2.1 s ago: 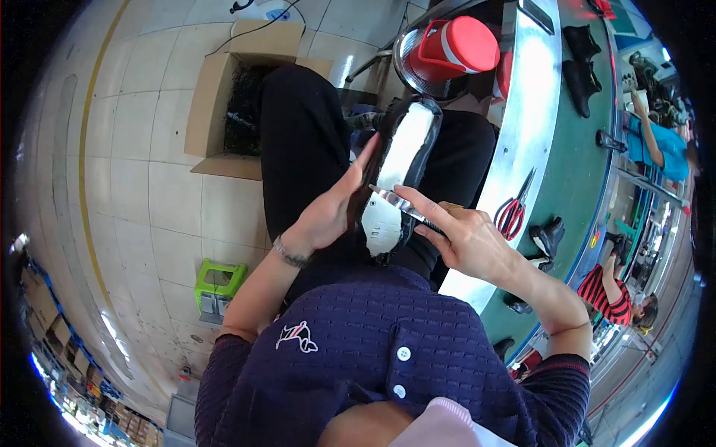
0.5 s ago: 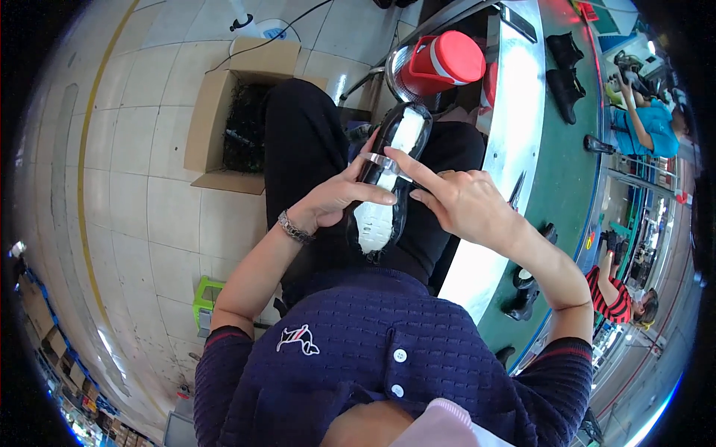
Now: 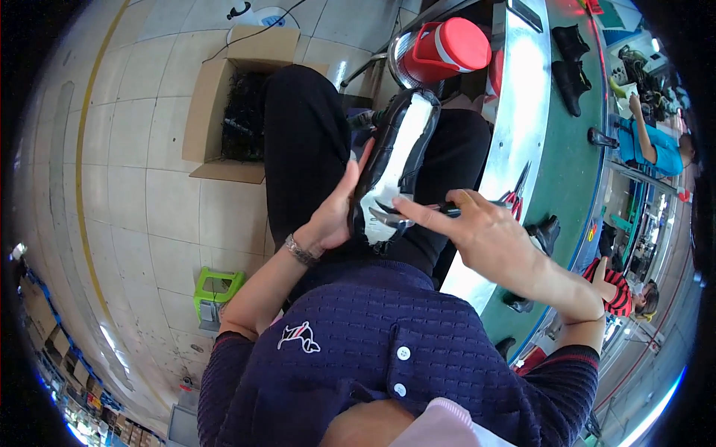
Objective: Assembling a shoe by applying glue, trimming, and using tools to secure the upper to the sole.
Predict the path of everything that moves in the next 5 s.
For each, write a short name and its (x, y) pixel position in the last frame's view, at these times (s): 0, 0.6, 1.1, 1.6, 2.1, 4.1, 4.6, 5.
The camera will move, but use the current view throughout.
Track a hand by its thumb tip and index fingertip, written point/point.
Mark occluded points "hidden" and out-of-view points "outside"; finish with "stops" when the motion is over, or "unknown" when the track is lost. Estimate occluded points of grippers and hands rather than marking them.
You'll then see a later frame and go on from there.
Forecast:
black ankle boot with white insole: (394, 170) (397, 168) (393, 168) (393, 166) (394, 166) (383, 172) (401, 172) (396, 199)
green-handled lasting pliers: (416, 212) (408, 219) (396, 168) (372, 198) (372, 202) (425, 132) (435, 208) (428, 248)
left hand: (352, 158)/(377, 143) (384, 190)/(368, 140) (381, 203)/(370, 142) (377, 215)/(369, 142) (369, 202)/(358, 153) (407, 169)/(388, 131) (384, 243)/(389, 133) (414, 187)/(398, 162)
right hand: (452, 227)/(398, 199) (441, 228)/(393, 195) (407, 197)/(391, 139) (397, 219)/(372, 167) (405, 234)/(380, 176) (437, 162)/(435, 112) (433, 225)/(427, 213) (427, 236)/(414, 257)

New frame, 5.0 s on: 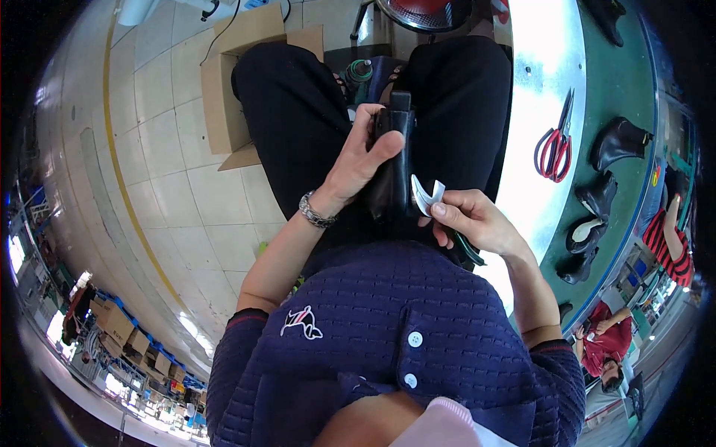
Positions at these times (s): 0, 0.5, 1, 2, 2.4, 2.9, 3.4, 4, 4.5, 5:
black ankle boot with white insole: (393, 162) (449, 183) (388, 126) (397, 100) (577, 93) (610, 100) stops
black ankle boot with white insole: (605, 19) (605, 19) (605, 19) (605, 19) (605, 19) hidden (626, 24) (622, 155) (373, 96) (359, 124)
green-handled lasting pliers: (441, 217) (395, 256) (522, 154) (537, 168) (537, 168) (537, 168) (537, 168) (537, 168) (528, 140) (527, 168)
left hand: (402, 146)/(391, 115) (471, 202)/(444, 155) (402, 92)/(397, 94) outside/(469, 37) (430, 33)/(431, 19) (434, 105)/(435, 102) (419, 94)/(426, 92) (498, 182)/(505, 65) (376, 180)/(342, 88) (350, 117)/(351, 104)
right hand: (434, 204)/(427, 228) (398, 270)/(430, 269) (513, 165)/(517, 166) (476, 196)/(482, 127) (607, 132)/(616, 132) (589, 2)/(601, 6) (598, 2)/(601, 9) (645, 80)/(625, 65) (521, 138)/(533, 120) (527, 160)/(521, 147)

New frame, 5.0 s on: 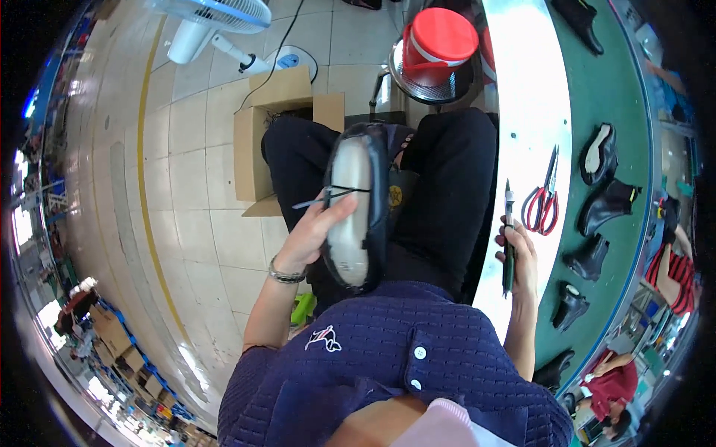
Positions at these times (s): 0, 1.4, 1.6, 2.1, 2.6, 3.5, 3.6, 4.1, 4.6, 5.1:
black ankle boot with white insole: (356, 207) (399, 197) (402, 194) (412, 189) (401, 187) (399, 169) (409, 166) (417, 142) (427, 156) (420, 180)
green-handled lasting pliers: (508, 237) (425, 160) (425, 153) (403, 126) (398, 124) (521, 135) stops
red-handled scissors: (544, 199) (544, 199) (544, 199) (544, 199) (544, 199) (544, 199) (539, 204) (520, 209) (492, 215) (450, 224)
left hand: (349, 201)/(353, 186) (360, 142)/(367, 124) (361, 147)/(367, 125) (365, 145)/(366, 125) (359, 137)/(356, 122) (363, 137)/(387, 101) (365, 136)/(388, 101) (378, 114)/(390, 88) (396, 138)/(375, 102) (390, 167)/(364, 137)
right hand: (505, 230)/(504, 217) (420, 181)/(423, 132) (430, 180)/(420, 129) (418, 146)/(401, 89) (407, 151)/(388, 91) (527, 154)/(540, 137) (535, 171)/(547, 164) (512, 154)/(516, 145) (529, 167)/(505, 172) (470, 227)/(441, 266)

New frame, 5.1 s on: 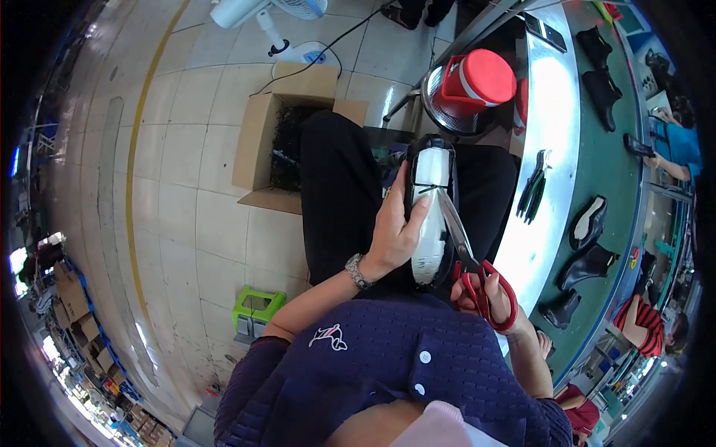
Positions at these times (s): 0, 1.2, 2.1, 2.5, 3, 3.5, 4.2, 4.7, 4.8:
black ankle boot with white insole: (432, 212) (438, 177) (432, 171) (432, 171) (482, 162) (457, 151) (451, 174) stops
green-handled lasting pliers: (534, 187) hidden hidden hidden hidden (517, 206) (504, 208) (517, 189) (533, 188)
red-handled scissors: (470, 264) hidden hidden hidden hidden (511, 281) stops
left hand: (424, 202)/(401, 165) (432, 186)/(425, 179) (295, 150)/(262, 135) (317, 134)/(287, 110) (498, 185)/(486, 167) (496, 131)/(471, 134) (467, 212)/(491, 168) (470, 201)/(488, 167) (470, 201)/(489, 167)
right hand: (492, 271)/(451, 298) (493, 197)/(495, 191) (519, 183)/(540, 177) (517, 179)/(540, 175) (554, 176)/(542, 169) (519, 230)/(523, 190) (500, 230)/(514, 196) (517, 206)/(526, 172) (532, 200)/(542, 168)

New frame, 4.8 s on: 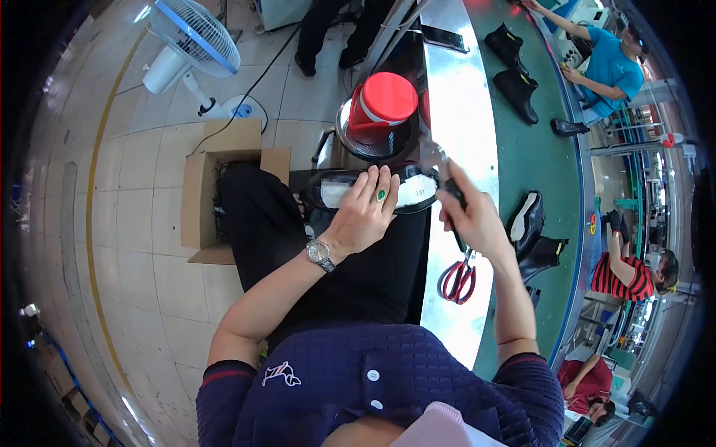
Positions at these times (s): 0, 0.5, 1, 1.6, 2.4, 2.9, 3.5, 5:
black ankle boot with white insole: (373, 190) (373, 189) (378, 187) (378, 185) (374, 190) (379, 188) (378, 183) (335, 229)
green-handled lasting pliers: (447, 184) (441, 193) (425, 187) (418, 187) (425, 209) (417, 184) (391, 184) (342, 234)
left hand: (390, 211)/(397, 176) (389, 211)/(396, 174) (388, 211)/(393, 175) (394, 205)/(393, 174) (361, 209)/(371, 174) (363, 205)/(372, 177) (363, 205)/(367, 186) (300, 240)/(293, 232)
right hand: (444, 194)/(450, 163) (436, 199)/(442, 168) (427, 199)/(436, 161) (421, 206)/(427, 166) (422, 221)/(419, 181) (420, 206)/(424, 161) (399, 206)/(396, 159) (358, 255)/(340, 216)

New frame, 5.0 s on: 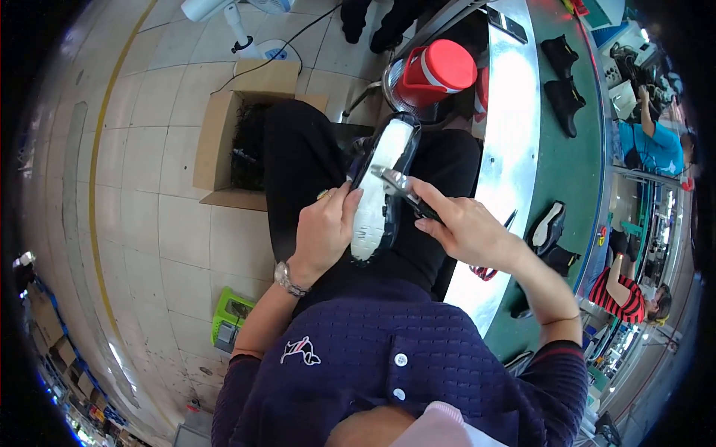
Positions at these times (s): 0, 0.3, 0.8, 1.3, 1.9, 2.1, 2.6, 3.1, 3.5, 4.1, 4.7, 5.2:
green-handled lasting pliers: (409, 194) (392, 201) (410, 198) (402, 128) (396, 158) (397, 171) (422, 217) (404, 220) (383, 199) (358, 245) (352, 271) (376, 233)
left hand: (360, 194)/(350, 184) (362, 204)/(353, 185) (381, 158)/(380, 144) (388, 166)/(378, 140) (390, 187)/(379, 150) (390, 194)/(376, 149) (350, 183)/(371, 165) (371, 196)/(366, 163) (381, 210)/(366, 161) (377, 238)/(359, 163) (383, 251)/(370, 172) (377, 252)/(375, 200)
right hand: (423, 219)/(411, 176) (422, 226)/(391, 182) (431, 221)/(402, 180) (424, 159)/(403, 109) (416, 187)/(398, 137) (418, 195)/(393, 147) (444, 225)/(396, 207) (444, 212)/(391, 200) (414, 214)/(379, 174) (414, 240)/(362, 215) (404, 263)/(354, 250) (415, 236)/(367, 207)

